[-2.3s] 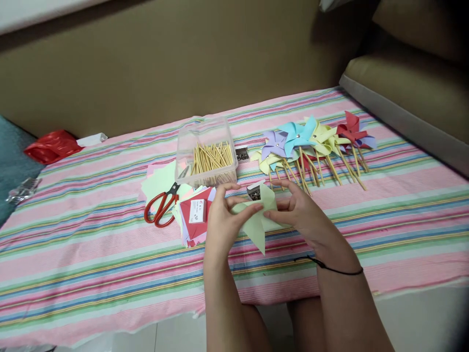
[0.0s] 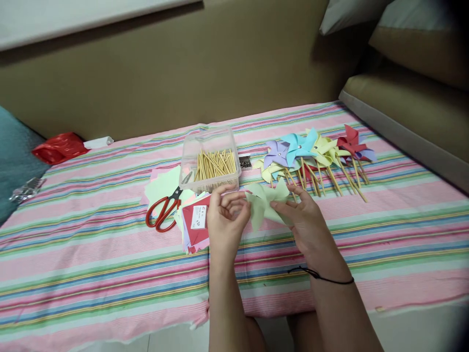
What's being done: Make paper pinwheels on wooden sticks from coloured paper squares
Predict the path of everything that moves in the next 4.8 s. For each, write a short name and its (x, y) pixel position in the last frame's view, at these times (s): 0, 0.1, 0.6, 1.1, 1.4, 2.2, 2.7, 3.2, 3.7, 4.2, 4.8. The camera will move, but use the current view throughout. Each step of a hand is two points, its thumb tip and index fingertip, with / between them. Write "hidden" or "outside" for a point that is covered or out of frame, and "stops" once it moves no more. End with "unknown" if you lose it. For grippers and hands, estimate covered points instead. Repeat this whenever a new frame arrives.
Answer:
left hand: (253, 202)/(233, 189) (256, 201)/(237, 187) (263, 201)/(238, 188) (269, 202)/(248, 193) (267, 201)/(244, 194) (268, 205)/(255, 199) (269, 200)/(252, 200) (268, 198)/(251, 200) (265, 197)/(240, 196) (265, 198)/(238, 194) (264, 201)/(238, 194)

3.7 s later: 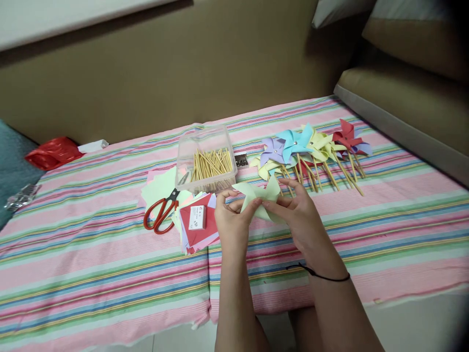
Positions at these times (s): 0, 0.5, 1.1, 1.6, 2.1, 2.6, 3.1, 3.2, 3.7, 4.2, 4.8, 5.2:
light green paper pinwheel: (261, 198) (261, 198) (261, 198) (263, 200) (262, 199) (261, 199) (257, 203) (255, 205) (224, 208) (218, 210) (217, 209) (223, 208)
left hand: (261, 196)/(237, 195) (262, 197)/(235, 194) (260, 200)/(234, 194) (261, 203)/(235, 192) (261, 201)/(235, 193) (259, 201)/(233, 194) (258, 206)/(233, 194) (256, 208)/(230, 196) (224, 209)/(197, 203) (217, 210)/(191, 206) (216, 210)/(190, 206) (220, 208)/(195, 204)
right hand: (264, 199)/(278, 181) (263, 199)/(279, 180) (265, 198)/(281, 180) (265, 199)/(283, 179) (264, 199)/(281, 179) (263, 201)/(279, 180) (259, 206)/(274, 183) (256, 208)/(271, 184) (268, 193)/(268, 192) (260, 198)/(256, 203) (263, 195)/(259, 202) (272, 191)/(274, 195)

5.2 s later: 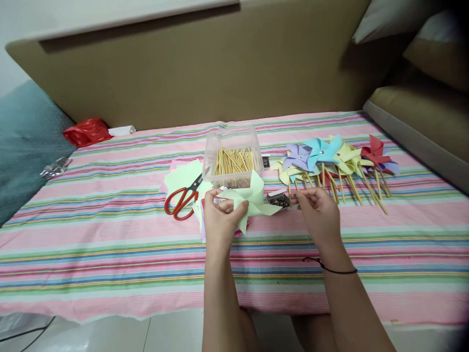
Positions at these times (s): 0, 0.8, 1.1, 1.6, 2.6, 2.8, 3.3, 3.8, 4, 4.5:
light green paper pinwheel: (250, 200) (256, 199) (258, 198) (259, 198) stops
metal thumbtack: hidden (287, 196) (290, 192) (290, 191) (269, 201) stops
left hand: (249, 200)/(223, 193) (255, 199)/(229, 190) (257, 198)/(231, 190) (258, 198)/(232, 191) (259, 199)/(235, 191) (260, 199)/(236, 191) (265, 200)/(240, 191) stops
right hand: (297, 193)/(298, 197) (289, 197)/(292, 192) (294, 192)/(294, 190) (297, 189)/(297, 185) (274, 200)/(273, 198) (269, 202)/(268, 203) stops

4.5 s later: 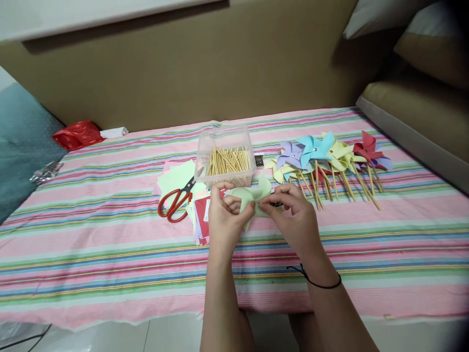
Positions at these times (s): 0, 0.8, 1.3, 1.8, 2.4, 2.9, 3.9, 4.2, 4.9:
light green paper pinwheel: (251, 196) (257, 198) (256, 198) (259, 203) (261, 202) (175, 209) (170, 212) (171, 211) (231, 196)
left hand: (256, 202)/(232, 189) (255, 205)/(235, 183) (255, 204)/(231, 180) (261, 208)/(236, 180) (263, 203)/(237, 183) (171, 206)/(165, 199) (158, 215)/(159, 205) (161, 212)/(160, 202) (223, 194)/(210, 180)
right hand: (262, 202)/(261, 204) (261, 202)/(261, 202) (259, 203)/(268, 189) (262, 205)/(274, 181) (266, 202)/(278, 180) (258, 200)/(264, 187) (225, 167)/(233, 166) (223, 165)/(227, 163) (258, 206)/(254, 199)

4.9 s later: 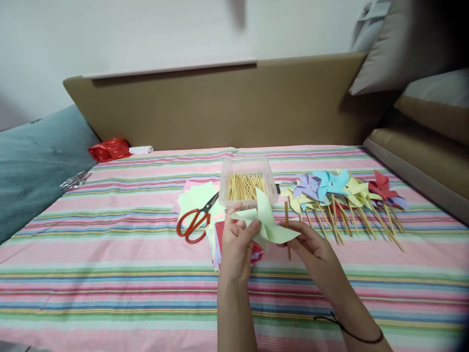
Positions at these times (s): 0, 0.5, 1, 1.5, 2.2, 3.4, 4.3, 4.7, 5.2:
light green paper pinwheel: (263, 222) (279, 227) (274, 240) (267, 244) (265, 245) (253, 252) (247, 258) (248, 257) (271, 229)
wooden stick: (287, 230) (293, 228) (293, 233) (292, 237) (291, 237) (281, 241) (274, 247) (273, 247) (276, 242)
left hand: (258, 220)/(240, 204) (277, 222)/(254, 196) (279, 224)/(256, 203) (266, 216)/(256, 204) (267, 218)/(252, 200) (251, 218)/(247, 207) (242, 219)/(242, 209) (243, 219)/(243, 208) (266, 225)/(246, 206)
right hand: (287, 235)/(280, 226) (298, 234)/(295, 232) (303, 238)/(299, 244) (304, 241)/(305, 246) (304, 239)/(307, 245) (303, 245)/(292, 243) (296, 248)/(286, 248) (295, 248)/(285, 247) (297, 243)/(286, 237)

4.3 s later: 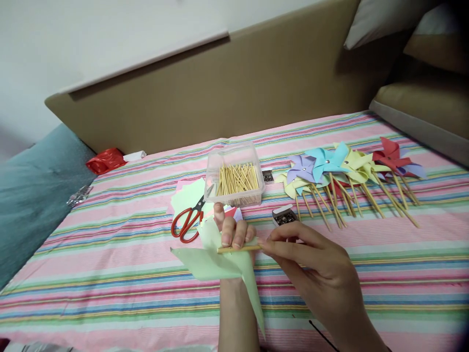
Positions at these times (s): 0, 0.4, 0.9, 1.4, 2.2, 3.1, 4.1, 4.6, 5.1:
light green paper pinwheel: (222, 261) (223, 260) (243, 229) (232, 207) (224, 234) (265, 192) (267, 195) (257, 210) (261, 201)
metal thumbtack: hidden hidden hidden hidden hidden (265, 192) (267, 195) (257, 210) (261, 201)
wooden stick: (245, 248) (245, 248) (254, 240) (261, 234) (264, 237) (279, 226) (278, 229) (280, 234) (282, 228)
left hand: (215, 220)/(218, 208) (216, 220)/(218, 207) (233, 227)/(220, 205) (231, 208)/(215, 202) (219, 237)/(199, 199) (246, 206)/(226, 192) (277, 212)/(258, 199) (242, 204)/(234, 200) (262, 209)/(244, 203)
right hand: (272, 246)/(257, 249) (271, 247)/(256, 249) (274, 240)/(259, 236) (267, 246)/(258, 238) (278, 243)/(272, 238) (279, 241)/(276, 239) (278, 242)/(274, 243) (289, 247)/(283, 247) (290, 242)/(283, 239)

